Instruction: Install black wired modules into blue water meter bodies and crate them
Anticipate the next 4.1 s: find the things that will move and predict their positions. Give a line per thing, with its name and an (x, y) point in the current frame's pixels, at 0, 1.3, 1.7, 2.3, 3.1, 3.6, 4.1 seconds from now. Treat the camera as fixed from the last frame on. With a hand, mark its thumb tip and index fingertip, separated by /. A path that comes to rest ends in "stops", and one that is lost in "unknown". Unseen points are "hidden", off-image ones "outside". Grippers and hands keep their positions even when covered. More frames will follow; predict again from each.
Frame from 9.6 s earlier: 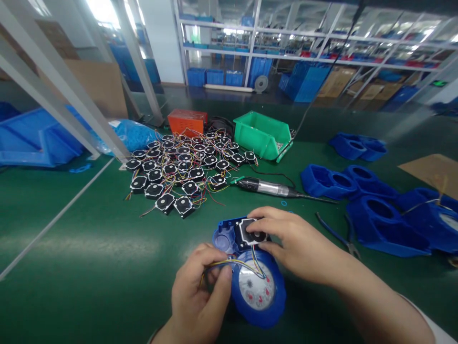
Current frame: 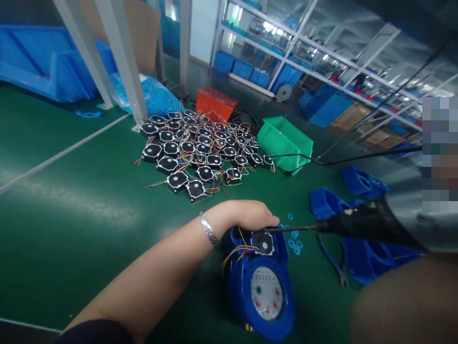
blue water meter body: (262, 282) (262, 282) (263, 283) (262, 281) (260, 276) (257, 281) (269, 271)
black wired module: (263, 243) (263, 243) (263, 243) (263, 243) (263, 243) (260, 244) (275, 241)
electric screwdriver: hidden hidden hidden outside (281, 199) stops
left hand: (281, 222)/(270, 232) (281, 223)/(272, 228) (280, 224)/(271, 228) (284, 221)/(267, 235) (266, 211)/(250, 192) (248, 275)/(246, 257) (253, 273)/(255, 253)

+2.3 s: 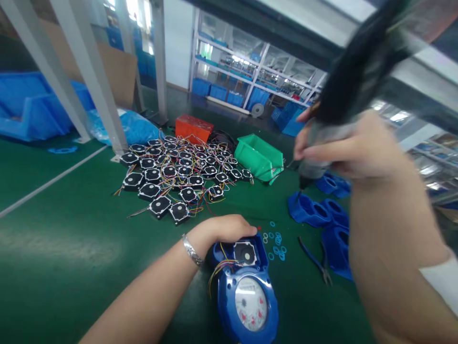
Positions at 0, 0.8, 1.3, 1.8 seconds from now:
blue water meter body: (247, 291) (244, 287) (241, 292) (253, 280)
black wired module: (245, 253) (245, 253) (243, 255) (257, 250)
electric screwdriver: (336, 115) (261, 208) stops
left hand: (260, 229)/(248, 245) (241, 223)/(228, 207) (234, 289)/(231, 271) (240, 286)/(241, 265)
right hand: (293, 143)/(291, 123) (280, 245)/(281, 233) (344, 336)/(339, 326) (347, 333)/(338, 320)

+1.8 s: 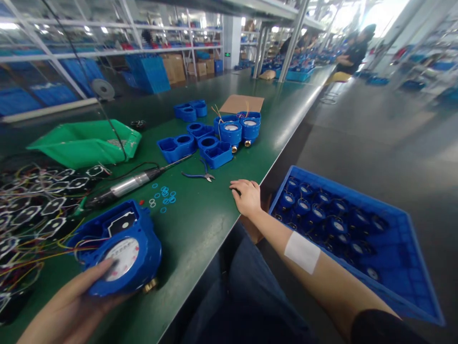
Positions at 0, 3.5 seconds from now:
blue water meter body: (120, 252) (365, 245)
black wired module: (122, 225) (367, 237)
blue water meter with wires: (250, 128) (415, 277)
left hand: (118, 267)/(125, 248) (364, 242)/(352, 234)
right hand: (233, 190)/(230, 189) (434, 275)/(408, 275)

